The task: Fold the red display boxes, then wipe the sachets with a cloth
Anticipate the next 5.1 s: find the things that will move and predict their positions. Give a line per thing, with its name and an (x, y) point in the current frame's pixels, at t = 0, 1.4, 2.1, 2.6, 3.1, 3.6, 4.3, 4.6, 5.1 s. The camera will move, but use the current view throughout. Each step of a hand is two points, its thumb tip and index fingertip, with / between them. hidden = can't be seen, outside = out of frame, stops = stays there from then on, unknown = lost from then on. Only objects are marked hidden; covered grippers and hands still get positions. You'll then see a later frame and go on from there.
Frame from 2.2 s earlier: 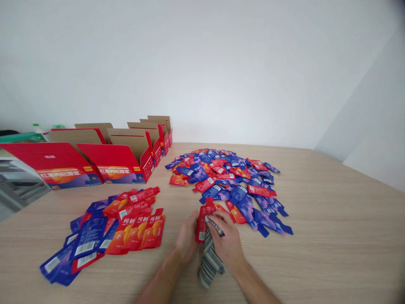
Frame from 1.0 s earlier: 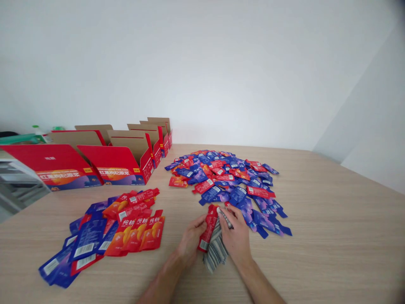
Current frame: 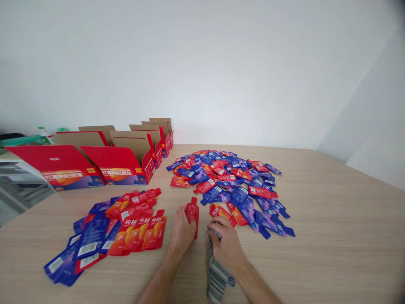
grey striped cloth: (218, 274) (220, 272) (210, 263) (209, 261) (212, 258) (205, 278) (234, 253) (233, 254) (216, 275)
red sachet: (192, 217) (171, 223) (171, 223) (171, 223) (171, 223) (171, 223) (171, 223) (171, 223) hidden
red sachet: (221, 213) (204, 225) (201, 238) (200, 235) (198, 239) (196, 242) (211, 231) (211, 233) (166, 218)
left hand: (190, 220)/(190, 207) (197, 207)/(199, 211) (205, 213)/(206, 222) (203, 213)/(205, 223) unknown
right hand: (213, 231)/(206, 231) (216, 229)/(210, 229) (211, 223)/(207, 219) (212, 222)/(207, 218) (216, 219)/(212, 217) (203, 229)/(198, 228) (232, 211)/(230, 209) (230, 212)/(228, 210) (210, 230)/(203, 232)

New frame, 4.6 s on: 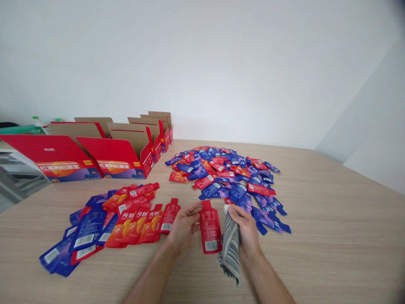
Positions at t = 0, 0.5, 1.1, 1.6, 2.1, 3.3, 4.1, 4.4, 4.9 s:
grey striped cloth: (230, 249) (213, 269) (218, 269) (219, 265) (221, 260) (208, 264) (211, 254) (215, 248) (203, 260)
red sachet: (210, 228) (165, 212) (157, 220) stops
blue sachet: (210, 190) (210, 190) (210, 190) (212, 189) (207, 208) (201, 212) (204, 227) (205, 225) (202, 216)
left hand: (203, 216)/(206, 202) (174, 205)/(178, 196) (185, 212)/(186, 210) (213, 199)/(212, 192) (198, 202)/(199, 210) (204, 220)/(207, 202) (203, 237)/(218, 215) (203, 232)/(212, 213) (200, 209)/(207, 209)
right hand: (229, 208)/(227, 206) (208, 225)/(201, 226) (214, 226)/(208, 226) (217, 223)/(211, 224) (219, 220)/(213, 218) (205, 227)/(199, 224) (214, 215)/(209, 212) (220, 210)/(218, 208) (207, 222)/(202, 218)

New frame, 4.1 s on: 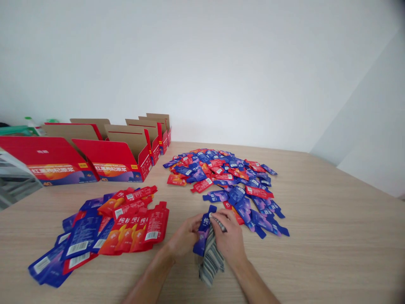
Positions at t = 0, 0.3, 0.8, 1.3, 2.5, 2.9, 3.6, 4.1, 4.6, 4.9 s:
grey striped cloth: (211, 259) (214, 253) (203, 266) (209, 257) (208, 274) (210, 275) (214, 264) (216, 263) (215, 265) (211, 259)
blue sachet: (204, 231) (204, 229) (202, 221) (205, 224) (197, 217) (177, 210) (172, 216) stops
blue sachet: (216, 197) (216, 197) (216, 197) (216, 197) (216, 197) (216, 197) (221, 196) (218, 205) (204, 222) (201, 227)
left hand: (203, 242)/(218, 219) (203, 236)/(211, 217) (200, 213)/(207, 212) (204, 215)/(208, 209) (196, 213)/(198, 209) (181, 218)/(181, 200) (214, 202)/(215, 198) (211, 206)/(212, 199) (207, 217)/(206, 214) (199, 212)/(204, 210)
right hand: (213, 219)/(209, 216) (219, 214)/(218, 211) (207, 226)/(202, 222) (214, 221)/(209, 215) (207, 228)/(201, 226) (207, 228)/(202, 227) (216, 221)/(212, 221) (218, 221)/(214, 220) (216, 222)/(212, 222) (215, 223)/(211, 219)

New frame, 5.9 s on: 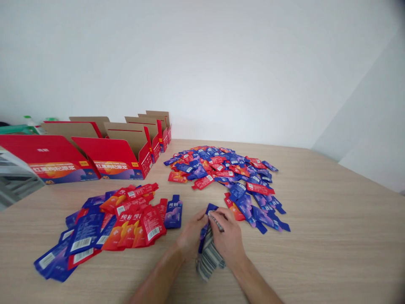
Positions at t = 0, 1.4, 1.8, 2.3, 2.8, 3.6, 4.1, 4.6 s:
grey striped cloth: (209, 258) (211, 265) (216, 252) (214, 255) (211, 267) (207, 274) (215, 259) (215, 260)
blue sachet: (173, 213) (173, 213) (173, 213) (173, 213) (169, 208) (144, 217) stops
blue sachet: (206, 225) (203, 218) (210, 223) (201, 212) (179, 210) (159, 215) stops
red sachet: (204, 182) (204, 182) (204, 182) (204, 182) (204, 182) (204, 182) (204, 182) (201, 214)
left hand: (212, 217)/(217, 210) (200, 211)/(205, 202) (206, 214)/(212, 205) (203, 223)/(206, 202) (192, 224)/(190, 208) (185, 208)/(180, 201) (210, 193)/(208, 183) (201, 217)/(206, 217)
right hand: (216, 216)/(211, 212) (208, 228)/(201, 224) (218, 217)/(212, 212) (217, 216)/(212, 213) (209, 223)/(204, 222) (206, 226)/(200, 226) (216, 218)/(211, 217) (216, 219)/(211, 218)

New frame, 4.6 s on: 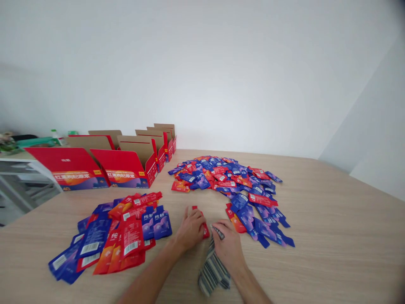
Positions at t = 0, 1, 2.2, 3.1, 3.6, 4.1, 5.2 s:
grey striped cloth: (213, 270) (201, 274) (204, 259) (208, 261) (197, 270) (200, 271) (208, 262)
red sachet: (201, 223) (202, 224) (203, 232) (198, 229) (195, 232) (202, 232) (199, 223)
left hand: (202, 226)/(206, 226) (201, 223)/(203, 213) (206, 230)/(209, 216) (197, 216)/(197, 209) (194, 214)/(200, 217) (203, 221)/(207, 223) (194, 215)/(195, 212)
right hand: (215, 228)/(210, 227) (204, 236)/(198, 231) (212, 222)/(209, 220) (214, 224)/(210, 222) (204, 232)/(199, 227) (204, 232)/(198, 227) (219, 224)/(215, 221)

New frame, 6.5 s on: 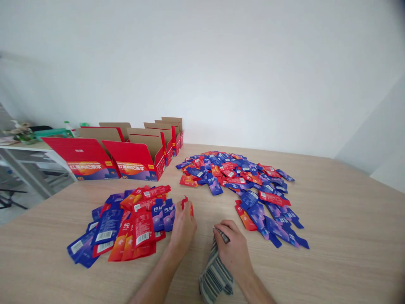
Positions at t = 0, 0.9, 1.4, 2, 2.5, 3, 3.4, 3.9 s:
grey striped cloth: (215, 277) (235, 265) (250, 252) (263, 239) (236, 257) (240, 268) (238, 268) (232, 254)
bunch of blue and red sachets: (268, 219) (268, 219) (270, 211) (243, 211) (218, 216) (212, 220) (214, 220) (215, 216)
left hand: (190, 216)/(192, 202) (230, 221)/(233, 218) (272, 231)/(265, 208) (245, 230)/(239, 208) (215, 238)/(213, 213) (196, 219)/(196, 209) (200, 217)/(197, 211) unknown
right hand: (217, 229)/(212, 230) (239, 224)/(234, 224) unknown

